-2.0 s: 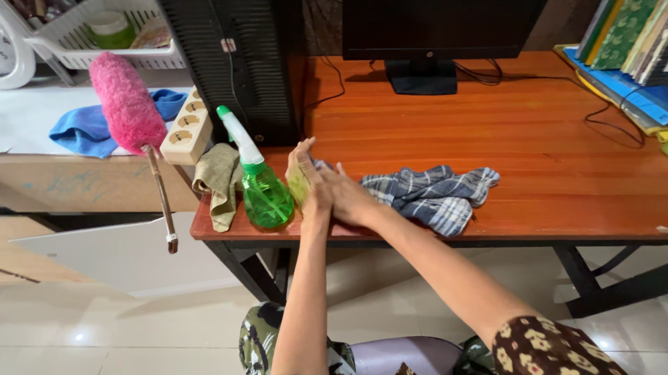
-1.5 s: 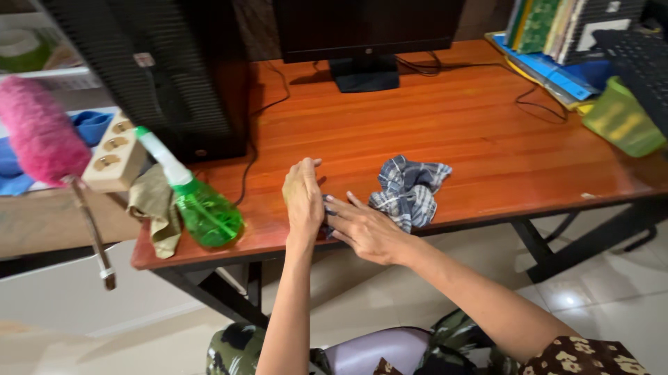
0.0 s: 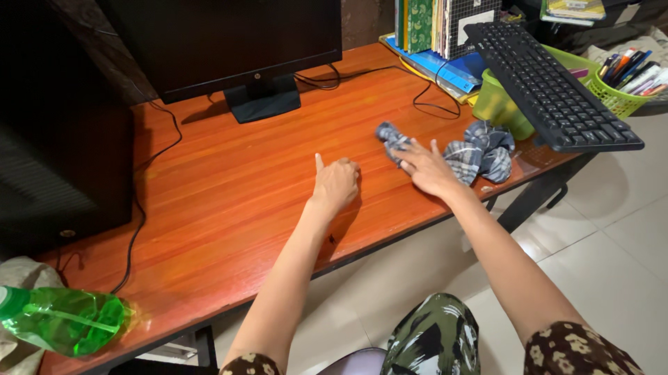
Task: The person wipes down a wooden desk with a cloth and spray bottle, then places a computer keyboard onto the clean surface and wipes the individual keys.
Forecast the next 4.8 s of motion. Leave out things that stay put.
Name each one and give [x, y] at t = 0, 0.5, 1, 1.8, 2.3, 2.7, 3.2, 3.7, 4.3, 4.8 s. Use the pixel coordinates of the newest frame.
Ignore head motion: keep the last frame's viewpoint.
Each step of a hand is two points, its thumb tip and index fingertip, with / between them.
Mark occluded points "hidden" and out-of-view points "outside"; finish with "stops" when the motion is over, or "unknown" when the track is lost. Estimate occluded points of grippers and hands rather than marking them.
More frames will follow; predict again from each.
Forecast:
blue plaid cloth: [459, 153] [452, 149] [455, 149] [461, 143] [415, 170] [447, 160] [490, 149] stops
black computer keyboard: [545, 85] [545, 85] [545, 85] [545, 85] [545, 85] [545, 85] [545, 85] [567, 87] [570, 87] [581, 87]
left hand: [352, 176]/[352, 177] [345, 171]/[351, 170] [346, 170]/[348, 170] [348, 155]/[349, 148] [323, 133]/[318, 144] [359, 145]/[353, 153] [454, 144]/[460, 142] [536, 140]/[494, 127] [549, 125]/[500, 106] [533, 133]/[509, 99]
right hand: [403, 165]/[394, 152] [397, 148]/[386, 137] [414, 158]/[399, 143] [402, 127]/[396, 115] [336, 203]/[323, 196] [415, 181]/[400, 167] [515, 162]/[511, 154] [648, 126]/[597, 119] [603, 108]/[566, 113] [584, 118]/[562, 108]

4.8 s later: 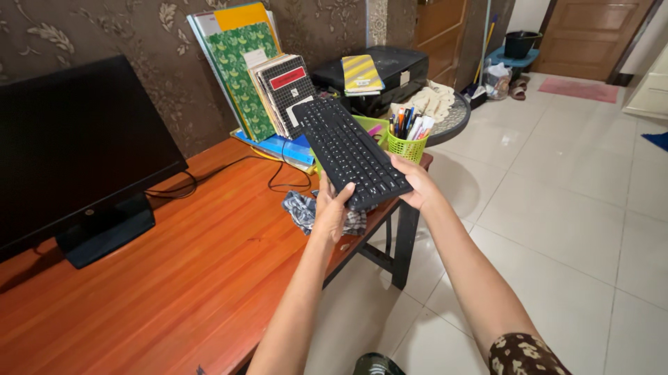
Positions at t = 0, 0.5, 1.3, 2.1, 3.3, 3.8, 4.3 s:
black computer keyboard: [349, 152] [293, 138] [202, 247] [166, 309] [174, 307] [166, 313] [157, 316]
left hand: [353, 185]/[331, 161] [288, 195]/[264, 163] [139, 321]/[149, 270] [135, 283]/[135, 283] [140, 290]/[135, 293] [142, 291]/[134, 293] [148, 290]/[140, 285]
right hand: [393, 157]/[379, 152] [341, 152]/[327, 142] [246, 243]/[248, 228] [179, 336]/[198, 318] [197, 330]/[190, 343] [204, 311]/[200, 315] [275, 225]/[268, 220]

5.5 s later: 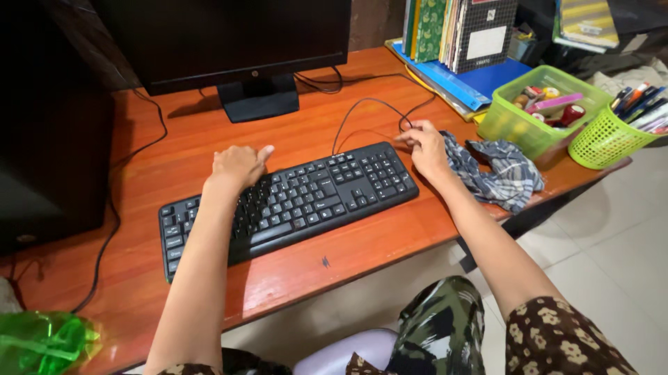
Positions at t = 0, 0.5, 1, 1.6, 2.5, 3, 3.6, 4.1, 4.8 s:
beige cloth: [7, 297] [7, 297] [7, 297] [7, 297] [7, 297] [7, 297] [7, 297] outside [41, 267]
left hand: [271, 148]/[252, 167] [240, 163]/[217, 141] [166, 201]/[135, 174] [92, 242]/[73, 203] outside outside outside outside outside
right hand: [420, 143]/[401, 138] [375, 133]/[362, 135] [226, 162]/[216, 171] [122, 231]/[111, 220] outside outside outside [3, 211]/outside [61, 257]/[8, 217]

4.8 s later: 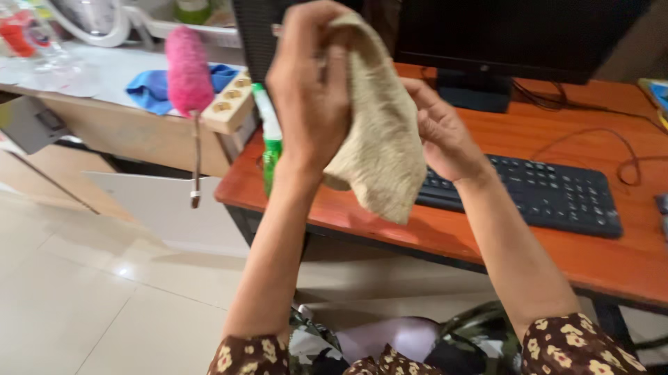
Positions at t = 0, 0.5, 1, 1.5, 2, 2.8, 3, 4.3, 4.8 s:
beige cloth: [378, 125] [497, 122] [628, 136] [490, 154] [467, 165] [460, 165] [470, 168] [472, 160] [557, 153]
left hand: [338, 36]/[337, 22] [476, 59]/[489, 47] [414, 94]/[424, 83] [376, 143]/[380, 143] [370, 146]/[378, 146] [372, 144]/[376, 146] [372, 143]/[376, 146] [379, 133]/[382, 133] [415, 126]/[418, 122]
right hand: [410, 118]/[388, 89] [531, 104]/[513, 100] outside [461, 115]/[472, 106] [395, 154]/[383, 148] [393, 170]/[373, 170] [407, 173]/[387, 177] [465, 152]/[447, 138] unknown

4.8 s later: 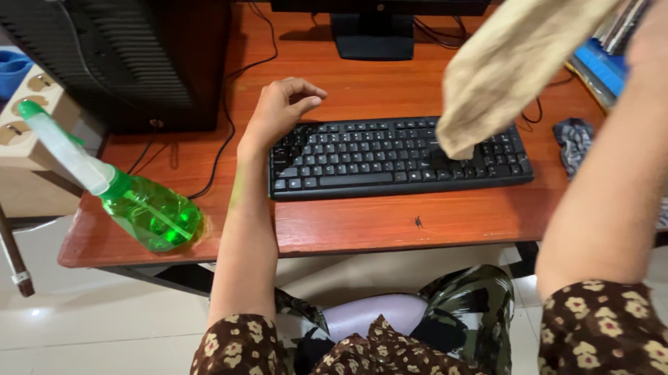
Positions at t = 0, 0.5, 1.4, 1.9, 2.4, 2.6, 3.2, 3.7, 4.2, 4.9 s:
beige cloth: [477, 111] [570, 84] [563, 137] [571, 137] [574, 136] [592, 142] [581, 136] [584, 135] [586, 137] [571, 138]
left hand: [318, 101]/[320, 94] [386, 101]/[383, 100] [406, 120]/[395, 116] [405, 118]/[395, 116] [402, 118]/[400, 114] [421, 121]/[414, 106] [443, 141]/[439, 111] [454, 151]/[437, 109] [452, 146]/[436, 111] [459, 104]/[459, 104]

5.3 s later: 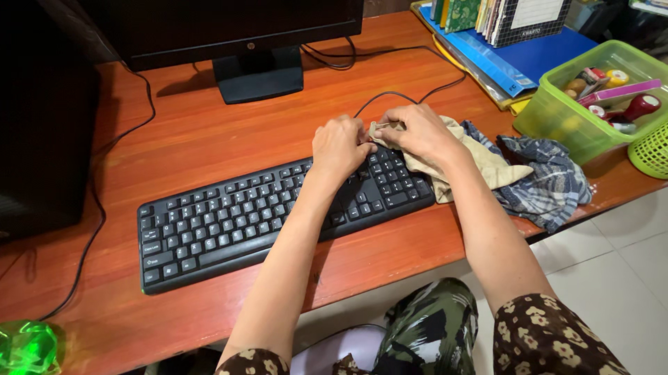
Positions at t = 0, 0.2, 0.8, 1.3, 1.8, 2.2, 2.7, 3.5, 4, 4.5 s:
left hand: [374, 148]/[359, 142] [371, 143]/[362, 141] [369, 144]/[361, 142] [368, 143]/[360, 143] [370, 144]/[360, 142] [369, 144]/[359, 142] [360, 143]/[358, 140] [358, 143]/[357, 141] [371, 148]/[361, 142] [369, 144]/[360, 141]
right hand: [377, 133]/[383, 127] [378, 134]/[382, 127] [377, 135]/[383, 129] [379, 135]/[383, 129] [379, 135]/[384, 130] [377, 135]/[382, 128] [383, 150]/[373, 145] [397, 139]/[388, 140] [397, 135]/[391, 133] [397, 135]/[391, 132]

